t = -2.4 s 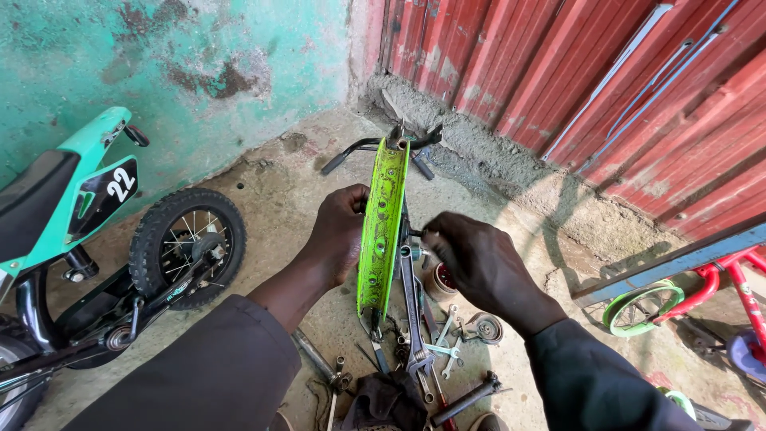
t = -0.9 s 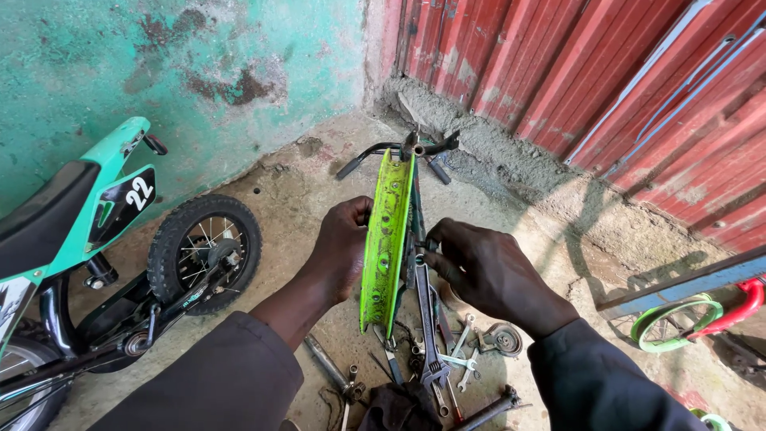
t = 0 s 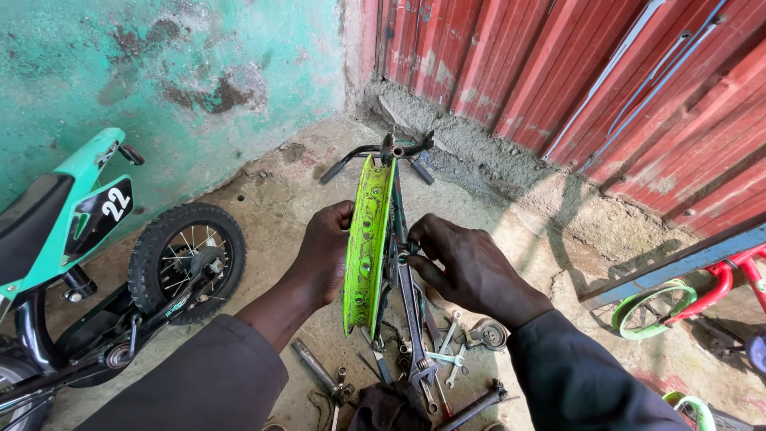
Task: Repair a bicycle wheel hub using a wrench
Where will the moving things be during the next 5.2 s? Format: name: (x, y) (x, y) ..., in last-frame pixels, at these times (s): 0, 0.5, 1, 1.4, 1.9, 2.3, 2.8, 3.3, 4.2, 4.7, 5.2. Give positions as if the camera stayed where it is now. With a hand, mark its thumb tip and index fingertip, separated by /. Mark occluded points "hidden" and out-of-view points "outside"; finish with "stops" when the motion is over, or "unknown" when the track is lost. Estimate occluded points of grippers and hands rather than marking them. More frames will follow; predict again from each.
lime green spoked wheel rim: (370, 247) (369, 245) (361, 242) (359, 242) (355, 241) (360, 244) (375, 240) (419, 253) (386, 225) (393, 249) (404, 249)
left hand: (386, 226)/(380, 232) (381, 223)/(373, 228) (373, 218)/(366, 227) (374, 219)/(369, 224) (370, 217)/(365, 222) (371, 221)/(365, 226) (384, 216)/(378, 221) (433, 228)/(423, 233) (392, 210)/(387, 213) (406, 230)/(403, 234) (422, 231)/(418, 232)
right hand: (409, 262)/(416, 241) (406, 261)/(408, 236) (414, 263)/(422, 249) (396, 236)/(400, 250) (387, 248)/(401, 231) (390, 256)/(397, 236) (410, 250)/(416, 233) (462, 252)/(452, 260) (499, 218)/(492, 217) (458, 248)/(450, 256) (459, 271)/(451, 241)

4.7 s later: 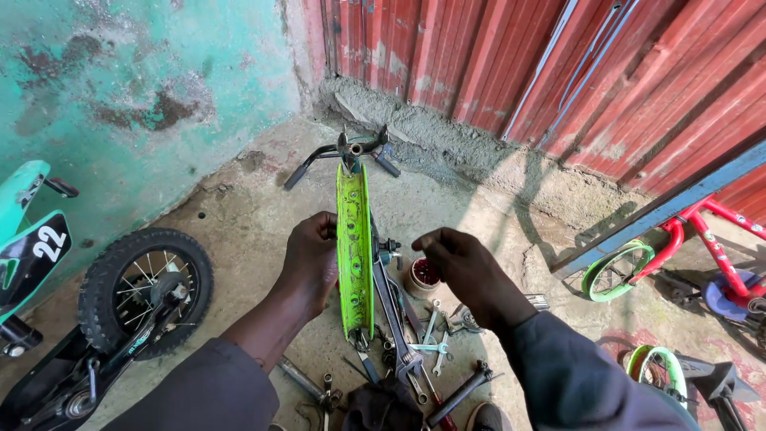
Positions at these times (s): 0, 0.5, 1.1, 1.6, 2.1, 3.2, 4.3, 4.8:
left hand: (365, 231)/(363, 235) (380, 230)/(377, 232) (382, 231)/(378, 237) (374, 231)/(367, 237) (369, 226)/(359, 235) (355, 228)/(349, 233) (365, 229)/(358, 234) (369, 229)/(362, 235)
right hand: (421, 242)/(416, 250) (422, 265)/(412, 236) (411, 262)/(413, 237) (393, 265)/(401, 237) (394, 236)/(396, 251) (377, 254)/(385, 235) (383, 262)/(393, 240) (387, 249)/(390, 246)

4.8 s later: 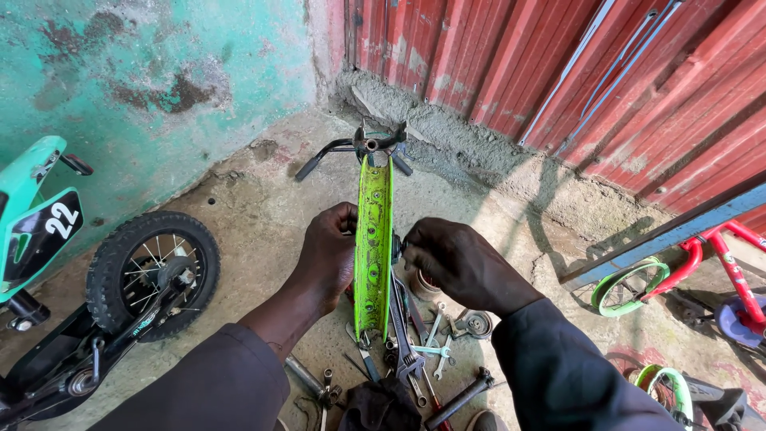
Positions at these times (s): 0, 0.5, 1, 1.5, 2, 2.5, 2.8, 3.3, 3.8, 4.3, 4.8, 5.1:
right hand: (402, 249)/(405, 247) (400, 267)/(410, 240) (406, 238)/(406, 253) (402, 246)/(406, 244) (398, 266)/(408, 240) (400, 248)/(407, 248) (399, 250)/(405, 241) (414, 251)/(411, 233) (407, 245)/(409, 249) (406, 239)/(405, 257) (400, 247)/(402, 252) (405, 241)/(404, 255)

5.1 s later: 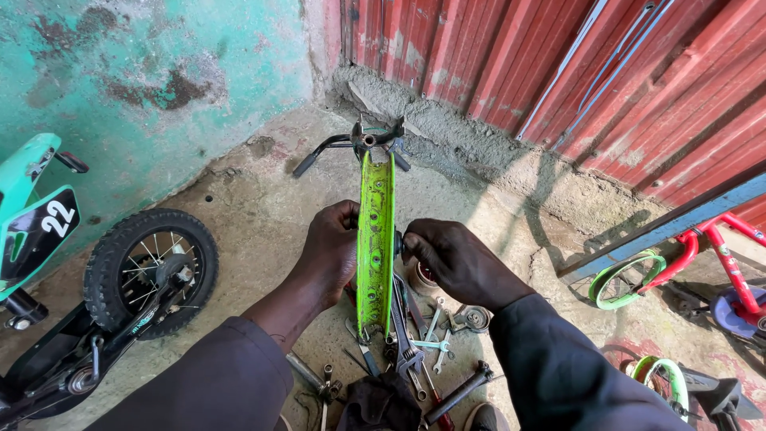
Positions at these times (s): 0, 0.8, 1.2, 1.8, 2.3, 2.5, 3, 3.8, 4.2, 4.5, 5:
right hand: (405, 236)/(403, 251) (404, 240)/(406, 249) (403, 241)/(406, 246) (400, 252)/(408, 238) (407, 247)/(409, 236) (407, 243)/(411, 259) (407, 248)/(409, 230) (408, 240)/(412, 234) (416, 227)/(415, 251) (409, 242)/(411, 233) (406, 239)/(410, 248)

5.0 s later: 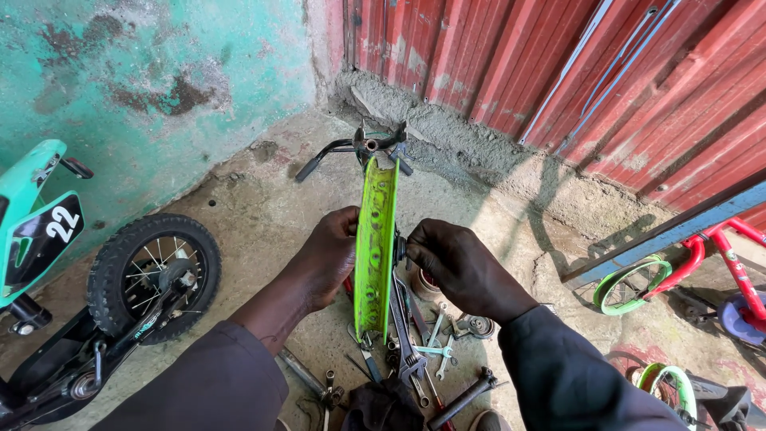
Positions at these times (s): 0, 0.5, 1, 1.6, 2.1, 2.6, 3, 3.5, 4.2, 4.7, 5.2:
lime green spoked wheel rim: (376, 249) (398, 240) (404, 231) (419, 225) (389, 244) (391, 237) (409, 227) (401, 226) (380, 248) (336, 327) (316, 360)
flat cone wrench with blue handle: (372, 365) (372, 365) (372, 365) (372, 365) (372, 365) (372, 365) (372, 365) (372, 365) (372, 365) (368, 353) (365, 347)
left hand: (393, 232)/(388, 233) (356, 196)/(355, 216) (364, 224)/(364, 242) (381, 225)/(375, 232) (366, 230)/(369, 254) (377, 231)/(366, 256) (374, 211)/(383, 240) (400, 267)/(411, 238) (357, 313)/(355, 292) (304, 397)/(300, 377) (301, 361)/(290, 347)
right hand: (407, 246)/(412, 255) (418, 238)/(416, 249) (430, 227)/(430, 242) (442, 223)/(437, 235) (424, 231)/(423, 243) (434, 228)/(437, 241) (450, 217)/(448, 237) (443, 209)/(437, 229) (422, 226)/(423, 243) (392, 300)/(389, 300) (378, 364)/(385, 352)

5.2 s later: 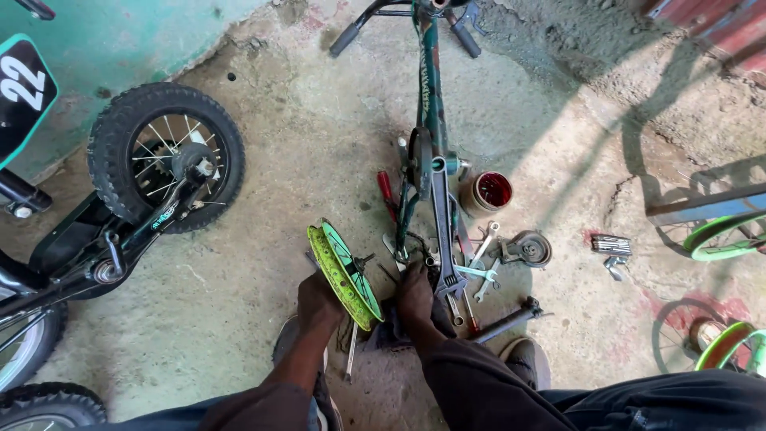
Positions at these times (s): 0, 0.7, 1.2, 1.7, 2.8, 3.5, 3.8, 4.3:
lime green spoked wheel rim: (345, 274) (316, 214) (326, 220) (341, 209) (338, 216) (454, 212) (476, 226) (478, 231)
flat cone wrench with blue handle: (399, 260) (413, 268) (466, 296) (456, 282) (406, 334) (536, 213) (598, 200) (582, 203)
left hand: (328, 274)/(318, 257) (316, 214)/(304, 203) (313, 183)/(352, 192) (301, 177)/(334, 191) (294, 178)/(325, 209) (429, 235)/(420, 227) (422, 218)/(427, 223) (426, 219)/(434, 235)
right hand: (410, 277)/(418, 266) (399, 212)/(401, 202) (454, 251)/(476, 269) (452, 242)/(478, 272) (388, 309)/(403, 338) (447, 240)/(475, 238) (477, 221)/(508, 233) (474, 227)/(512, 242)

